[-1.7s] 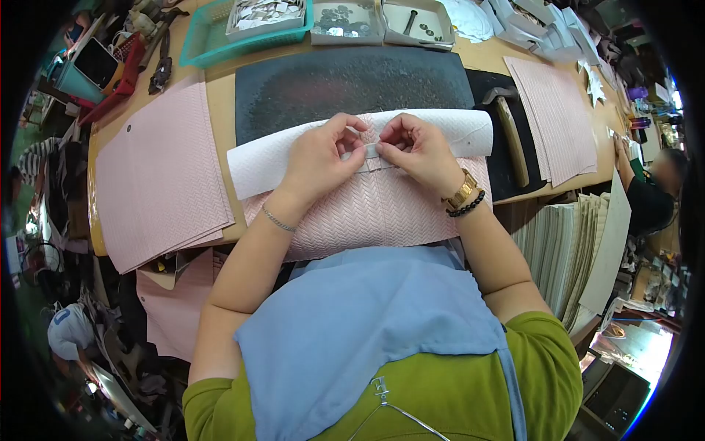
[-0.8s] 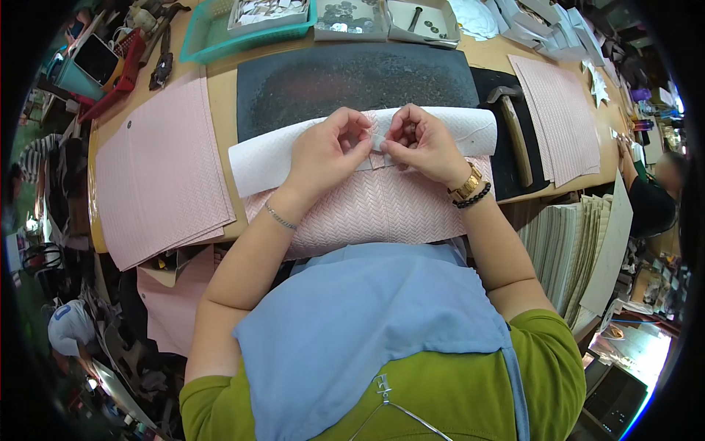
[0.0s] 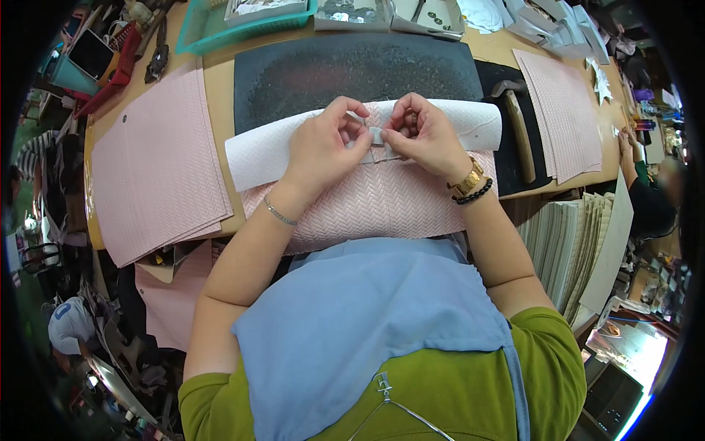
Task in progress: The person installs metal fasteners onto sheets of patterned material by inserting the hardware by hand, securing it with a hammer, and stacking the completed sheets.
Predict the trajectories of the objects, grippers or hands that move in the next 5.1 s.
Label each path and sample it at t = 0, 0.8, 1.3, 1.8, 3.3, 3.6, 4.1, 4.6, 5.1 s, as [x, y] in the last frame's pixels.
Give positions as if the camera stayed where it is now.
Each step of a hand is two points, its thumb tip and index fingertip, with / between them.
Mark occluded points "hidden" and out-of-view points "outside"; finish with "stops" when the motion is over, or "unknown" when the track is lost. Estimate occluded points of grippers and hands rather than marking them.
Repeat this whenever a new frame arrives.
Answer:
pink patterned sheet with white backing: [367, 180] [366, 179] [367, 180] [367, 180] [365, 181] [366, 180] [367, 181] [371, 171] [381, 166]
small white square patch: [376, 136] [375, 138] [378, 139] [380, 138] [376, 138] [378, 138] [376, 135] [428, 70] [436, 69]
left hand: [367, 137]/[361, 119] [366, 140]/[360, 121] [370, 140]/[367, 132] [374, 144]/[369, 143] [368, 140]/[361, 137] [370, 139]/[360, 137] [367, 139]/[359, 136] [375, 148]/[368, 143] [388, 113]/[387, 106]
right hand: [383, 136]/[393, 120] [384, 136]/[396, 124] [383, 139]/[387, 127] [385, 137]/[391, 125] [382, 138]/[390, 125] [383, 137]/[389, 126] [387, 138]/[386, 125] [436, 73]/[436, 69] [401, 144]/[398, 131]

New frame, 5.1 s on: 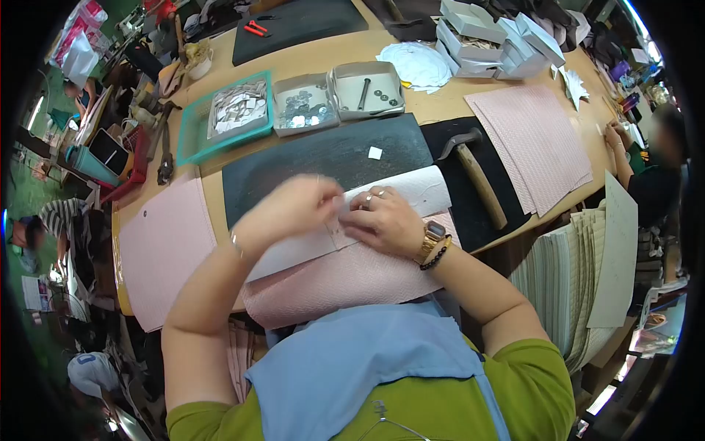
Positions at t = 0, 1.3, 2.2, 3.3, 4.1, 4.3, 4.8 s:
wooden-handled hammer: [475, 174] [475, 174] [471, 168] [434, 125] [455, 147] [459, 152] [470, 165]
dark metal punch rod: [363, 94] [367, 136] [376, 136] [380, 136] [381, 95] stops
small white square patch: [374, 153] [374, 153] [374, 153] [374, 153] [376, 153] [375, 154] [336, 182]
left hand: [334, 207]/[336, 200] [366, 138]/[368, 125] [373, 143]/[375, 131] [375, 145]/[375, 139] [376, 151]/[363, 128] [377, 158]/[373, 143] [326, 185]/[327, 182]
right hand: [352, 230]/[347, 220] [355, 227]/[356, 222] [458, 170]/[470, 154] [438, 151]/[446, 138] [393, 81]/[395, 82] [382, 97]/[390, 92] [355, 196]/[352, 191]

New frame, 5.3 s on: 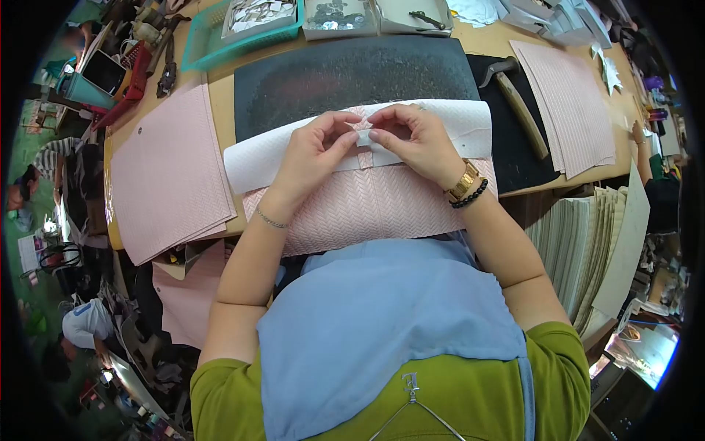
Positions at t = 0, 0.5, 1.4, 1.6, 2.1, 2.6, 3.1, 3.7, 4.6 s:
wooden-handled hammer: [517, 104] [517, 104] [517, 104] [517, 104] [517, 104] [517, 104] [517, 104] [517, 100] [427, 170]
small white square patch: [363, 137] [363, 148] [362, 150] [359, 150] [349, 147] [338, 145] stops
small round metal washer: hidden hidden hidden hidden [340, 12] [341, 61] [344, 147] [353, 146] [366, 145]
left hand: [355, 138]/[359, 123] [356, 147]/[351, 125] [358, 149]/[360, 144] [361, 152]/[360, 144] [361, 148]/[358, 143] [363, 154]/[355, 129] [362, 158]/[357, 133] [366, 155]/[357, 143] [358, 148]/[356, 140]
right hand: [375, 135]/[372, 123] [374, 144]/[376, 134] [374, 144]/[380, 136] [375, 132]/[377, 119] [347, 18]/[347, 18] [342, 56]/[338, 48] [371, 154]/[364, 143] [515, 111]/[526, 105] [437, 207]/[440, 156]

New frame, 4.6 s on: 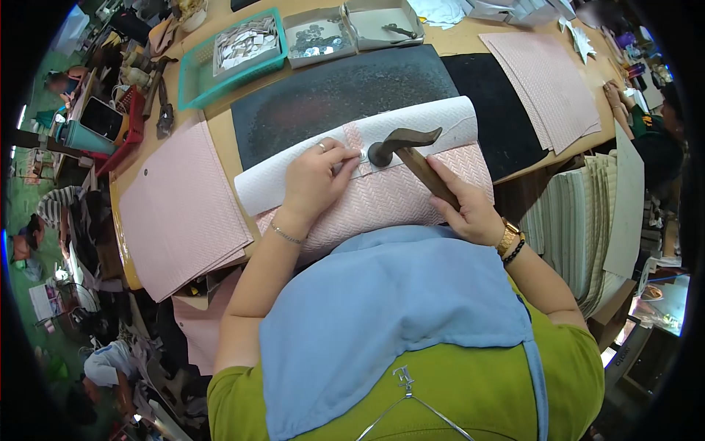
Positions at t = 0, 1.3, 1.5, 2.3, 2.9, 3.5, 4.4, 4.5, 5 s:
pink patterned sheet with white backing: [367, 182] [360, 187] [356, 188] [350, 191] [327, 181] [177, 217] [174, 211] stops
pink patterned sheet with white backing: [546, 88] [546, 88] [546, 88] [546, 88] [546, 88] [550, 77] [386, 141] stops
wooden-handled hammer: [422, 171] [371, 163] [379, 154] [498, 100] [506, 115] stops
small round metal washer: [363, 157] [349, 161] [347, 162] [347, 162] hidden hidden hidden hidden hidden
left hand: [356, 161]/[353, 155] [363, 174]/[333, 114] [363, 176]/[333, 113] [256, 179]/[255, 154] [230, 194]/[235, 185] [106, 233]/[103, 238] [298, 177]/[297, 156] [297, 181]/[294, 160] [293, 180]/[294, 160]
right hand: [436, 202]/[430, 156] [420, 188]/[376, 154] [431, 180]/[387, 146] [501, 125]/[505, 93] [539, 107]/[550, 100] [548, 110]/[552, 110] [400, 21]/[389, 15] [398, 23]/[387, 21] [401, 20]/[400, 18]

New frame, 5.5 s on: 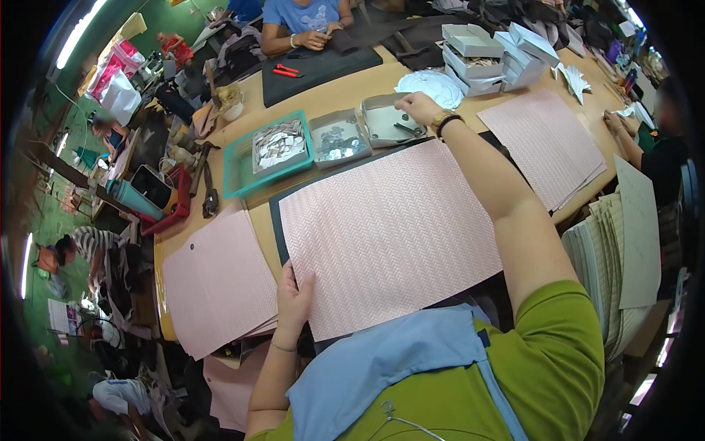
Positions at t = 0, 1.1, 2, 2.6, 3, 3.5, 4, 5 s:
small dark metal snap fastener: hidden hidden [370, 187] [371, 187] [375, 172] [370, 172] [372, 171] hidden
left hand: [313, 273]/[303, 254] [305, 269]/[289, 250] [365, 194]/[367, 188] [365, 191]/[358, 175] [358, 179]/[351, 165] [359, 169]/[359, 168] [359, 170]/[360, 166] [369, 186]/[365, 170]
right hand: [396, 107]/[400, 111] [404, 107]/[399, 109] [376, 189]/[372, 183] [376, 190]/[370, 180] [378, 177]/[377, 170] [376, 177]/[375, 170] [377, 177]/[374, 170] [378, 172]/[374, 164]

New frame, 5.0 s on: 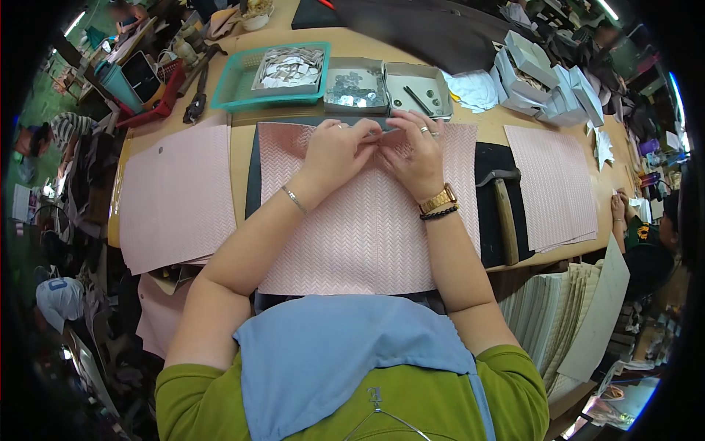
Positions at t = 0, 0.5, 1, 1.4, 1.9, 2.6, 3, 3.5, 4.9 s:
pink patterned sheet with white backing: [367, 209] [371, 217] [366, 225] [359, 225] [354, 228] [358, 234] stops
small white square patch: hidden hidden hidden hidden [304, 65] [376, 192] [374, 199] [371, 198] hidden
left hand: [373, 147]/[376, 129] [366, 164]/[372, 157] [372, 206]/[368, 199] [370, 201]/[366, 197] [370, 200]/[365, 196] [367, 197]/[369, 182] [363, 200]/[368, 192] [363, 198]/[366, 180] [370, 202]/[368, 197]
right hand: [389, 137]/[390, 127] [386, 159]/[384, 157] [389, 207]/[388, 197] [313, 66]/[313, 63] [302, 65]/[303, 61] [373, 202]/[382, 188] [378, 200]/[384, 190] [377, 200]/[385, 194] [395, 83]/[397, 79]

